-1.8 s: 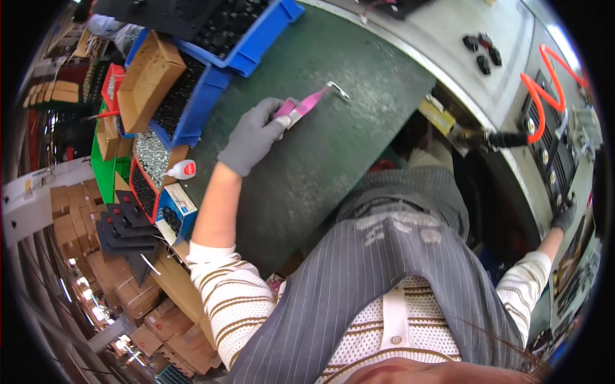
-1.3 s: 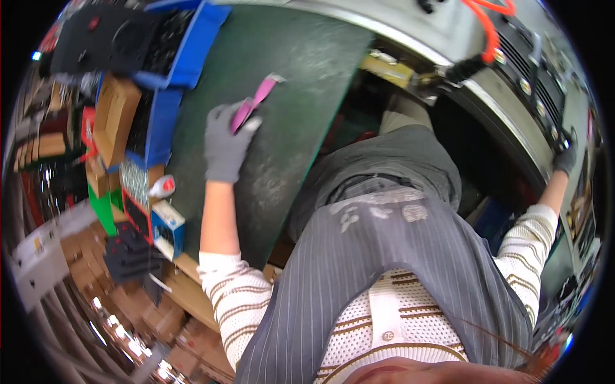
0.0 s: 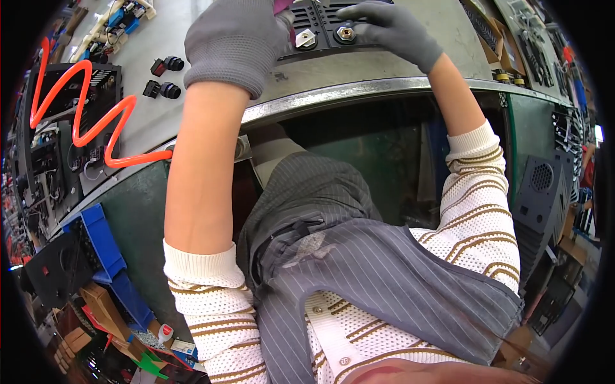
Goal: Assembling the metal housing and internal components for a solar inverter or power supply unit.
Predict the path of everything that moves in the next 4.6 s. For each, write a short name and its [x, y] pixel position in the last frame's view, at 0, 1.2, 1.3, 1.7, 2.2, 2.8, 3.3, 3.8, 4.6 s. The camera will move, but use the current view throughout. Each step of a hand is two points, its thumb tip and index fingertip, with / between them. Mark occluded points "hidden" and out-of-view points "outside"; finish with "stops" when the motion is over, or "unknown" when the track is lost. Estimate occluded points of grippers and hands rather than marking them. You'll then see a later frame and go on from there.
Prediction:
pink-sleeved metal connector strip: [283, 8] hidden hidden hidden [308, 15] stops
pink-sleeved metal connector strip: [283, 8] hidden hidden hidden [309, 55] [387, 34] hidden hidden [410, 19]
silver terminal bolt: hidden hidden hidden hidden hidden [439, 36] [413, 26] [406, 29] [395, 35]
left hand: [291, 11]/[269, 6] outside outside outside [292, 73]/[296, 55] [385, 19]/[378, 18] [402, 0]/[388, 1] [406, 0]/[393, 1] [248, 182]/[248, 172]
right hand: [362, 29]/[346, 13] [319, 26]/[323, 18] [317, 32]/[323, 25] [310, 28]/[322, 27] [334, 19]/[343, 15] [450, 39]/[434, 25] [424, 32]/[412, 16] [404, 35]/[396, 23] [395, 27]/[408, 29]

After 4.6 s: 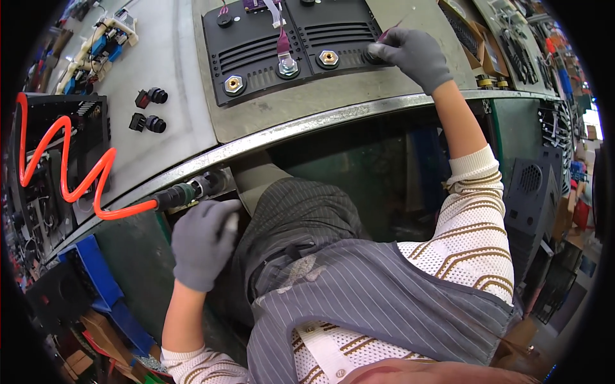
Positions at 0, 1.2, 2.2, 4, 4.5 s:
pink-sleeved metal connector strip: [386, 36] [369, 30] stops
pneumatic screwdriver with orange coiled hose: [197, 188] [197, 188] [462, 53] [429, 20] [426, 18]
left hand: [235, 216]/[235, 206] [141, 206]/[132, 194] [137, 207]/[131, 197] [161, 187]/[153, 170] [323, 81]/[333, 60]
right hand: [373, 44]/[385, 44] [326, 90]/[335, 82] [415, 60]/[410, 22] outside outside

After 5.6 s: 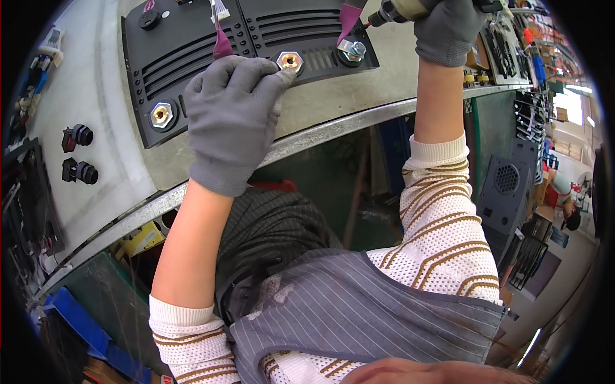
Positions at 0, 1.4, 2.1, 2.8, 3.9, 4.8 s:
pneumatic screwdriver with orange coiled hose: [418, 7] [295, 275] [127, 235] [133, 239] stops
dark gray vented metal housing panel: [506, 192] [506, 192] [506, 192] [506, 192] [492, 159] [525, 173]
dark gray vented metal housing panel: hidden hidden hidden hidden [495, 170] [534, 144]
left hand: [275, 96]/[288, 75] [93, 261]/[79, 250] [91, 261]/[80, 253] [82, 263]/[74, 256] [86, 275]/[77, 268] [93, 274]/[81, 263]
right hand: outside [297, 279]/[234, 127] [146, 239]/[121, 216] [468, 86]/[472, 79] [502, 128]/[511, 129] [524, 131]/[534, 118]

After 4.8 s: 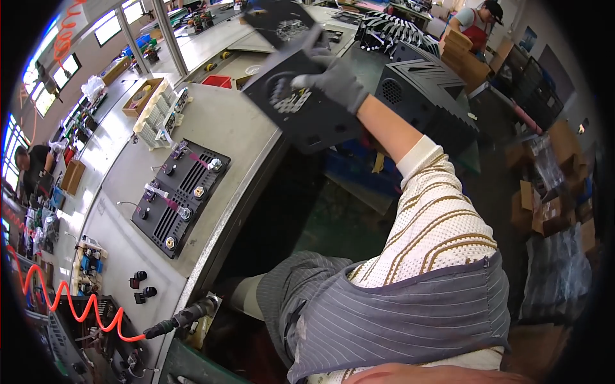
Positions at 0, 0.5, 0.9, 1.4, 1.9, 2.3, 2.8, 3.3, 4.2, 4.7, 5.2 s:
dark gray vented metal housing panel: [300, 98] [205, 353] outside outside outside outside outside outside stops
dark gray vented metal housing panel: [293, 82] [143, 352] outside hidden outside outside outside stops
left hand: [178, 374]/[169, 374] [173, 375]/[157, 371] [190, 373]/[174, 368] outside outside outside outside [311, 381]/outside [307, 381]/outside [312, 380]/outside outside
right hand: [297, 83]/[299, 67] [291, 356]/[241, 326] [269, 383]/outside [245, 373]/[227, 374] [194, 339]/[190, 344] [197, 342]/[181, 343] [201, 368]/[181, 362] outside outside outside outside

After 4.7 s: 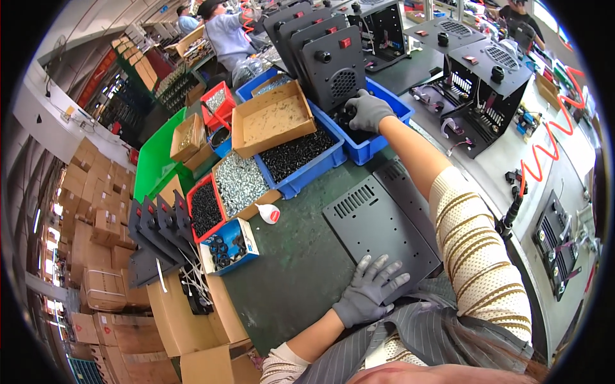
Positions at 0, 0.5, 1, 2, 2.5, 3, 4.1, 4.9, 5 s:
pneumatic screwdriver with orange coiled hose: [508, 219] [508, 219] [508, 219] [508, 219] hidden hidden [503, 225] [502, 230] [505, 234]
handful of black rubber feet: [350, 112] [380, 158] [396, 209] [388, 218] stops
handful of silver screws: hidden hidden hidden hidden hidden hidden [238, 177] [211, 184] [209, 186]
left hand: [395, 307]/[409, 275] [396, 308]/[402, 270] [395, 234]/[383, 184] [370, 275]/[355, 246] [404, 302]/[399, 273] [410, 295]/[405, 264] [244, 181]/[241, 174] [206, 172]/[209, 168] [202, 176]/[204, 170]
right hand: [356, 124]/[351, 108] [385, 180]/[369, 159] [405, 225]/[402, 186] [393, 191]/[385, 186] [373, 104]/[368, 88] unknown

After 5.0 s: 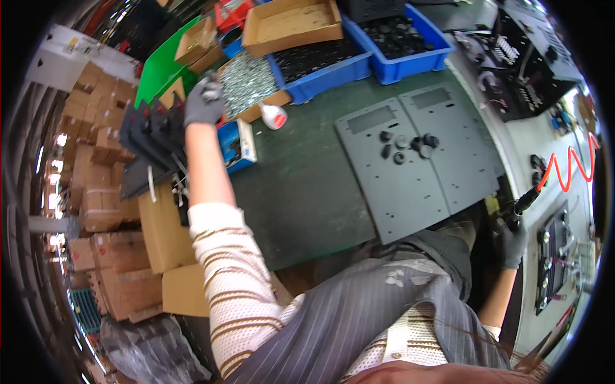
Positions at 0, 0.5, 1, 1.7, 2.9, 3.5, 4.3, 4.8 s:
pneumatic screwdriver with orange coiled hose: [513, 216] [552, 203] [496, 181] [494, 199] [448, 70] [398, 45] [441, 48] [502, 137]
handful of silver screws: [210, 89] [263, 125] [376, 206] [392, 212] hidden hidden [349, 144] [358, 180]
left hand: [204, 79]/[207, 73] [251, 99]/[265, 87] [378, 180]/[393, 184] [389, 185]/[404, 189] [389, 112]/[384, 98] [391, 117]/[385, 106] [351, 126]/[360, 121] [362, 156]/[372, 153]
right hand: [503, 221]/[512, 208] [568, 219]/[564, 161] [538, 175]/[513, 105] [504, 224]/[498, 146] [448, 49]/[442, 39] [377, 63]/[381, 52] [414, 64]/[408, 37] [477, 144]/[469, 104]

